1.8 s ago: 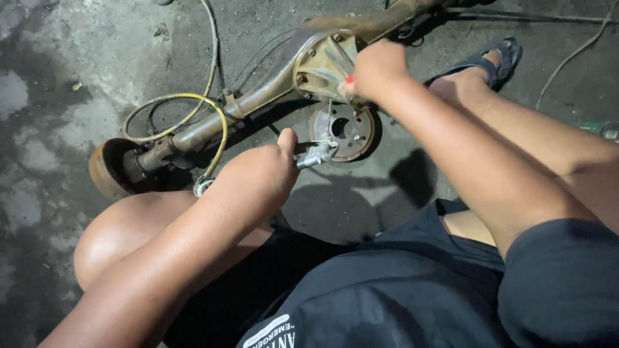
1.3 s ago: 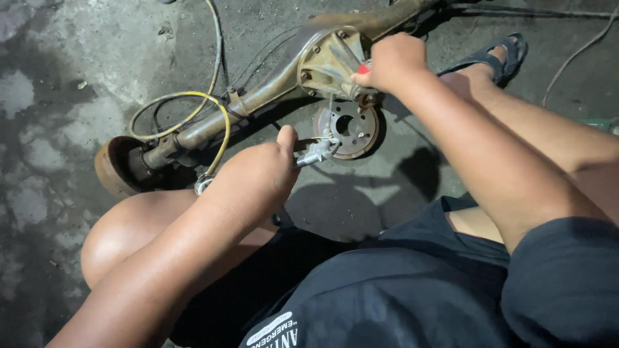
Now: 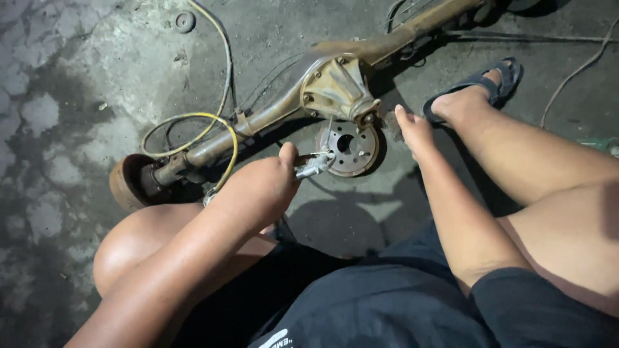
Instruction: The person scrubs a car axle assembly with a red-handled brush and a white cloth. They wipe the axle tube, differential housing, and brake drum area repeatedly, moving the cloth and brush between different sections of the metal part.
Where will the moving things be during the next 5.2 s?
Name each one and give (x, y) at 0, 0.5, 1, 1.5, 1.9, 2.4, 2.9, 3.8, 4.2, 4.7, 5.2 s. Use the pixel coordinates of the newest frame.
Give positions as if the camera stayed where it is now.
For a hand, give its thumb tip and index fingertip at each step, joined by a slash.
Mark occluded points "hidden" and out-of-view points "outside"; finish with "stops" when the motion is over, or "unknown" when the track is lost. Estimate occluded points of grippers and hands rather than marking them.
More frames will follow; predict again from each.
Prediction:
red-handled wire brush: (393, 122) (389, 110) (390, 112) (396, 123) (393, 115) (393, 116) (381, 92) (330, 86) (316, 86) (316, 80) (285, 97)
metal air blow gun with yellow hose: (310, 167) (331, 173) (328, 171) (330, 168) (336, 172) (337, 167) (319, 164) (281, 159) (252, 161) (236, 162) (239, 160)
left hand: (292, 184)/(286, 161) (313, 189)/(309, 163) (313, 185)/(306, 157) (316, 182)/(307, 160) (318, 184)/(312, 162) (320, 178)/(313, 152) (295, 174)/(292, 160) (271, 170)/(257, 158) (243, 184)/(229, 167) (226, 182)/(218, 164) (229, 181)/(223, 161)
right hand: (397, 107)/(399, 121) (393, 89)/(402, 101) (392, 92)/(402, 106) (397, 101)/(401, 117) (396, 94)/(402, 109) (395, 96)/(400, 111) (366, 95)/(386, 88) (323, 97)/(340, 78) (308, 96)/(326, 76) (308, 95)/(331, 76) (289, 108)/(290, 85)

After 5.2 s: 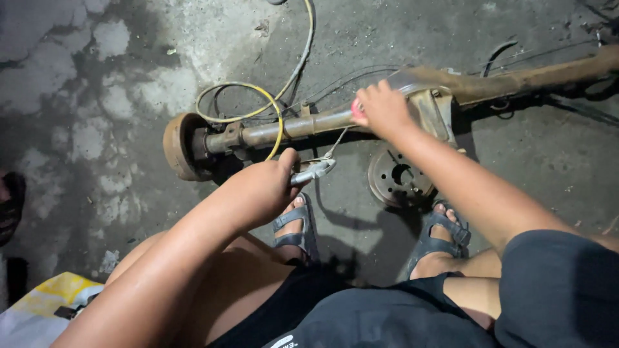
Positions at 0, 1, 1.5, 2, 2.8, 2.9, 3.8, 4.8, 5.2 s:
red-handled wire brush: (358, 109) (332, 131) (318, 135) (324, 109) (299, 140) (284, 144) (290, 149) (258, 122) (230, 120)
metal air blow gun with yellow hose: (310, 173) (279, 164) (259, 154) (243, 156) (242, 164) (243, 165) (217, 191) (202, 176) (184, 164)
left hand: (295, 191)/(294, 168) (260, 182)/(260, 158) (241, 179)/(238, 163) (231, 171)/(222, 162) (223, 182)/(219, 168) (224, 183)/(220, 170) (201, 204)/(202, 194) (190, 191)/(186, 183) (162, 180)/(173, 183)
right hand: (358, 121)/(368, 100) (322, 139)/(336, 122) (307, 142)/(321, 123) (314, 119)/(329, 104) (299, 150)/(297, 130) (291, 155)/(281, 136) (292, 156)/(288, 143) (251, 132)/(262, 117) (221, 126)/(234, 119)

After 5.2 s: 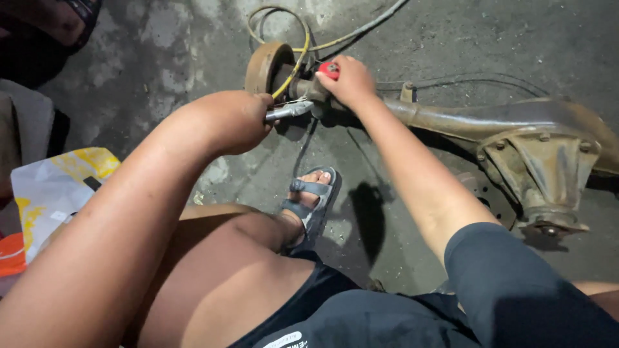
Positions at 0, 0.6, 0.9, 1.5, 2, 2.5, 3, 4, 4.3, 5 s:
red-handled wire brush: (329, 72) (329, 66) (334, 68) (325, 75) (332, 77) (345, 101) (344, 121) (488, 101) (426, 98) (458, 97)
metal air blow gun with yellow hose: (288, 111) (270, 89) (271, 89) (273, 93) (279, 71) (288, 72) (317, 102) (362, 113) (373, 120) (421, 120)
left hand: (261, 121)/(267, 127) (251, 110)/(252, 113) (247, 103)/(249, 110) (243, 103)/(248, 108) (252, 94)/(263, 88) (263, 95)/(267, 87) (294, 118)/(296, 108) (352, 130)/(338, 114) (355, 135)/(353, 117) (389, 138)/(387, 123)
right hand: (318, 74)/(333, 72) (320, 70)/(332, 64) (324, 73)/(334, 64) (314, 83)/(322, 72) (323, 84)/(332, 72) (339, 115)/(347, 92) (347, 130)/(344, 113) (470, 109)/(500, 98) (413, 105)/(436, 95) (446, 104)/(469, 98)

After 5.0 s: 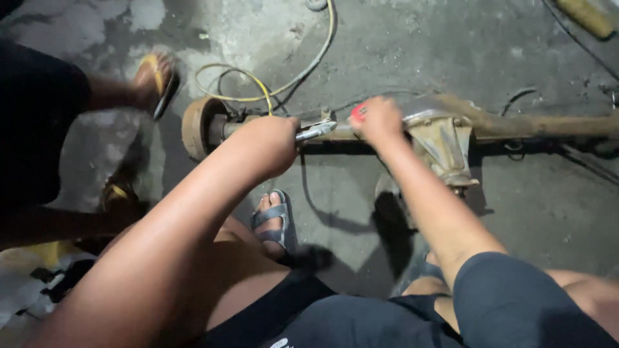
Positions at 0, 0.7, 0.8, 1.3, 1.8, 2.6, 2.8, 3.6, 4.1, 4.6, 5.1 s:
red-handled wire brush: (360, 113) (340, 116) (349, 112) (320, 128) (296, 157) (323, 153) (335, 147) (349, 116) (335, 113) (324, 113) (322, 111)
metal air blow gun with yellow hose: (314, 130) (310, 144) (305, 144) (291, 142) (289, 146) (284, 148) (288, 151) (302, 152) (286, 141) (294, 126) (296, 123)
left hand: (294, 149)/(291, 139) (288, 152)/(288, 150) (281, 151)/(285, 154) (263, 156)/(272, 149) (271, 157)/(268, 151) (268, 164)/(264, 155) (271, 166)/(268, 158) (273, 161)/(280, 154) (268, 151)/(267, 154) (276, 137)/(272, 136) (283, 132)/(273, 135)
right hand: (352, 120)/(369, 112) (333, 119)/(352, 113) (343, 112)/(367, 115) (315, 139)/(320, 119) (297, 161)/(298, 153) (324, 161)/(324, 144) (333, 160)/(336, 136) (336, 120)/(355, 111) (328, 112)/(349, 119) (316, 114)/(340, 114) (316, 122)/(326, 108)

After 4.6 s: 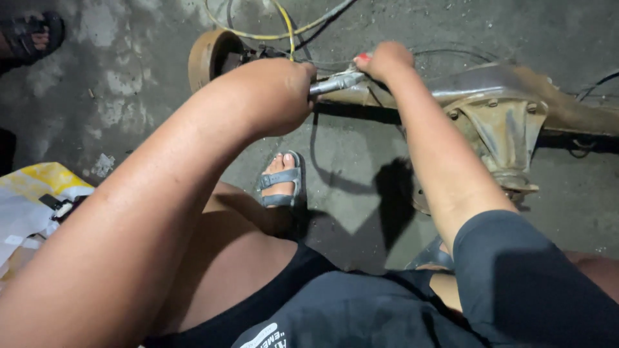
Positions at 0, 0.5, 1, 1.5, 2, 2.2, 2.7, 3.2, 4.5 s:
red-handled wire brush: (363, 60) (361, 57) (366, 57) (364, 60) (365, 60) (375, 62) (358, 81) (401, 79) (491, 104)
metal air blow gun with yellow hose: (333, 84) (336, 80) (340, 81) (335, 72) (334, 81) (324, 71) (301, 76) (328, 94) (403, 109)
left hand: (308, 98)/(302, 94) (317, 92)/(303, 92) (317, 92)/(309, 94) (295, 89)/(311, 71) (297, 89)/(317, 83) (287, 85)/(302, 88) (267, 90)/(291, 88) (298, 105)/(309, 97) (357, 120)/(377, 110)
right hand: (353, 60)/(382, 63) (352, 71)/(366, 53) (357, 70)/(369, 53) (358, 71)/(368, 52) (354, 70)/(368, 53) (370, 67)/(392, 69) (349, 96)/(358, 73) (388, 91)/(412, 73) (480, 122)/(493, 102)

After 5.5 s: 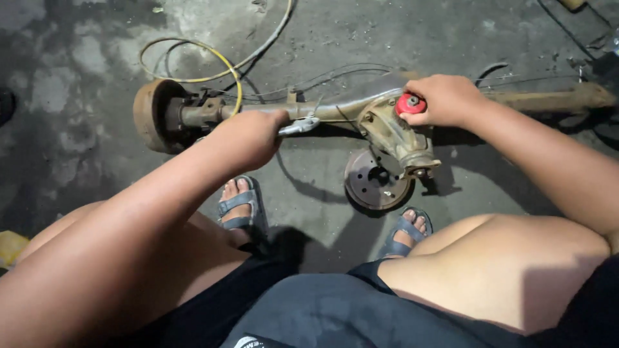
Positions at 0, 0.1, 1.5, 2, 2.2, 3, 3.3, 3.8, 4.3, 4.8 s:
red-handled wire brush: (410, 105) (411, 105) (435, 104) (440, 103) (440, 105) (442, 105) (442, 122) (441, 118) (443, 131) (443, 116)
metal air blow gun with yellow hose: (298, 127) (297, 127) (307, 134) (317, 140) (322, 139) (320, 143) (323, 144) (326, 142) (333, 144) (378, 180)
left hand: (278, 139)/(281, 128) (278, 143)/(279, 129) (283, 141)/(291, 136) (292, 146)/(300, 136) (293, 147)/(297, 140) (296, 148)/(296, 144) (298, 149)/(301, 145) (304, 148)/(306, 141) (304, 146)/(308, 143) (350, 179)/(354, 171)
right hand: (405, 120)/(409, 96) (404, 121)/(409, 97) (429, 122)/(433, 96) (428, 108)/(444, 94) (430, 111)/(441, 96) (428, 114)/(445, 99) (429, 133)/(442, 114) (427, 130)/(443, 111) (432, 146)/(445, 128) (427, 124)/(446, 111)

